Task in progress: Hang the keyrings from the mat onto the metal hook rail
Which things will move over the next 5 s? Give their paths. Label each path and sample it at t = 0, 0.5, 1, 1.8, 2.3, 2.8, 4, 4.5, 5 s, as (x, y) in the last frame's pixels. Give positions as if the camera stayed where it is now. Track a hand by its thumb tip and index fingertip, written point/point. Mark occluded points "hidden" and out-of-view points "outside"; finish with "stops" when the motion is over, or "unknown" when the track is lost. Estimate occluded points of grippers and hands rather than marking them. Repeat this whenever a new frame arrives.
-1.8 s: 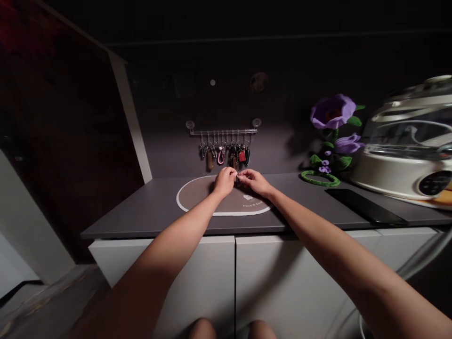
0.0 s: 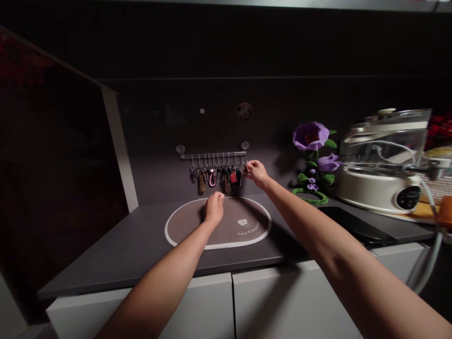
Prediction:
keyring with pink loop strap: (212, 179) (212, 179) (212, 179) (212, 179) (212, 179) (212, 179) hidden hidden (214, 216)
keyring with dark brown leather fob: (227, 185) (227, 185) (227, 185) (227, 185) (227, 185) (227, 185) (218, 172) (207, 175) (223, 222)
keyring with red tag: (233, 177) (233, 177) (233, 177) (233, 177) (233, 177) (233, 177) (224, 157) (212, 157) (222, 181)
left hand: (222, 196)/(224, 200) (221, 196)/(224, 200) (224, 196)/(223, 192) (211, 229)/(192, 191) (199, 201)/(185, 182) (202, 166)/(203, 169) (202, 154)/(211, 147) unknown

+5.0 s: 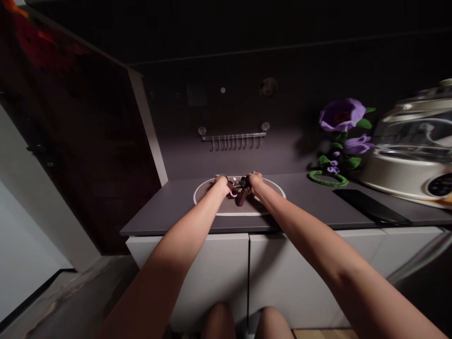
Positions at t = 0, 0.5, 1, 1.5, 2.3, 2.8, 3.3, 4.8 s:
keyring with tan oblong fob: (222, 196) (222, 196) (222, 196) (222, 196) (222, 196) (222, 196) (222, 196) (212, 184)
keyring with pink loop strap: (234, 192) (223, 194) stops
keyring with dark brown leather fob: (241, 198) (249, 201) (249, 201) hidden hidden hidden hidden hidden
keyring with red tag: (240, 161) (252, 188) stops
right hand: (250, 172)/(251, 170) (264, 180)/(261, 181) (250, 181)/(248, 181) (251, 167)/(251, 188) (219, 175)/(221, 178) (215, 183)/(215, 185) (214, 185)/(214, 187) (210, 171)/(211, 172)

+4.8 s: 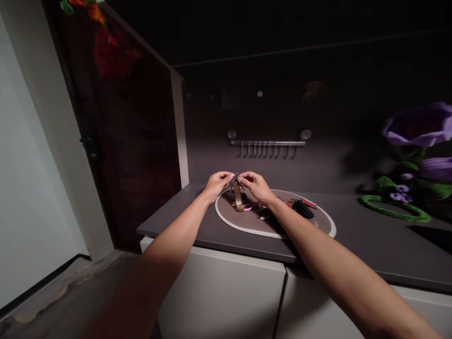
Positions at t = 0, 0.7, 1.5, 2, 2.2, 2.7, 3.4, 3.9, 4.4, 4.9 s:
keyring with tan oblong fob: (237, 193) (244, 171) (240, 166) stops
left hand: (234, 175)/(234, 176) (230, 181)/(230, 186) (228, 182)/(229, 185) (229, 184)/(231, 188) (230, 184)/(231, 188) (233, 188)/(236, 190) (233, 195)/(235, 197) (231, 187)/(233, 190) (235, 182)/(235, 184) (237, 184)/(237, 186)
right hand: (239, 178)/(239, 179) (246, 158)/(249, 159) (243, 156)/(242, 155) unknown

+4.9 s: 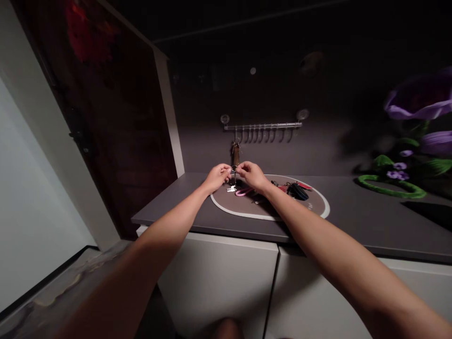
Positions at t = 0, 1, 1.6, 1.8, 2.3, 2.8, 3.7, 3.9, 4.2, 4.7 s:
small ring of metal keys: (234, 175) (245, 146) (241, 146) stops
keyring with black-headed keys: hidden hidden hidden hidden hidden (237, 182) (239, 183) (238, 180) (240, 177) (241, 174)
left hand: (232, 169)/(232, 171) (230, 175)/(232, 178) (230, 175)/(232, 178) (230, 175)/(232, 178) (232, 176)/(235, 179) (233, 180)/(240, 179) (237, 177)/(239, 181) (236, 172)/(239, 176) (238, 169)/(239, 172) (238, 166)/(240, 168)
right hand: (236, 169)/(238, 171) (247, 140)/(248, 141) (245, 141)/(244, 141) (245, 142)/(244, 143) (243, 150)/(245, 151) (249, 181)/(247, 182) (248, 182)/(245, 183) (246, 178)/(243, 178) (244, 174)/(242, 174) (242, 170)/(244, 171)

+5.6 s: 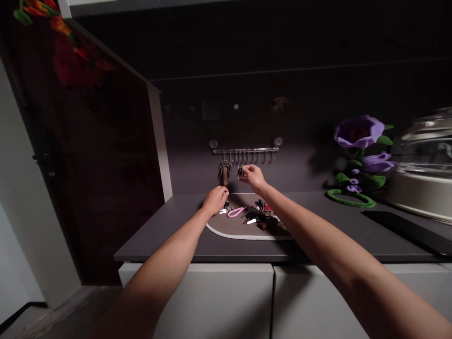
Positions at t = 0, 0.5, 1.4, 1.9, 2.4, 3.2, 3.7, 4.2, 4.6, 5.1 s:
keyring with black-headed keys: hidden hidden (226, 205) (226, 205) (226, 205) (230, 200) (230, 194) (232, 194) (234, 191) (241, 185)
left hand: (227, 193)/(229, 195) (226, 193)/(229, 195) (224, 191)/(227, 194) (226, 195)/(229, 195) (229, 199)/(226, 202) (230, 193)/(230, 195) (231, 188)/(230, 189) (231, 187)/(231, 188) (231, 186)/(231, 186) (232, 194)/(233, 197)
right hand: (241, 167)/(243, 170) (239, 159)/(237, 160) (237, 165)/(235, 168) (236, 186)/(237, 187) (238, 201)/(237, 203) (234, 199)/(234, 200) (233, 191)/(232, 191) (234, 190)/(233, 191) (236, 187)/(236, 188) (241, 180)/(243, 183)

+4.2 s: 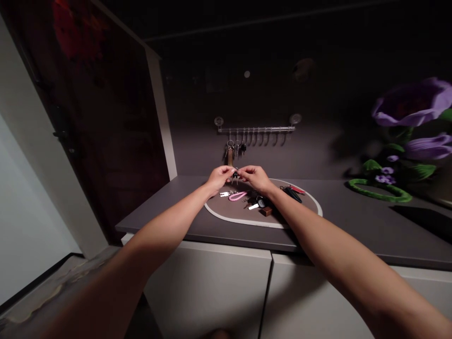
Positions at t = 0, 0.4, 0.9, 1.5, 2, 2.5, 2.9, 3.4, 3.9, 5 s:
keyring with black-headed keys: (235, 176) (238, 173) (246, 167) (249, 149) stops
ring of shiny silver keys: (225, 194) (225, 194) (225, 194) (225, 194) (225, 194) (225, 194) (225, 194) (225, 194) hidden (235, 185)
left hand: (236, 169)/(236, 171) (236, 169)/(236, 168) (237, 177)/(238, 180) (235, 176)/(236, 181) (234, 175)/(235, 181) (234, 176)/(235, 181) (233, 176)/(234, 181) (235, 184)/(235, 185) (237, 191)/(242, 191) (238, 176)/(235, 176)
right hand: (238, 172)/(238, 174) (241, 169)/(241, 171) (247, 162)/(249, 166) (253, 141)/(251, 145) (251, 140)/(249, 144) (251, 145)/(249, 147) (253, 147)/(250, 149) (244, 175)/(243, 176) (244, 188)/(243, 190) (239, 179)/(237, 179)

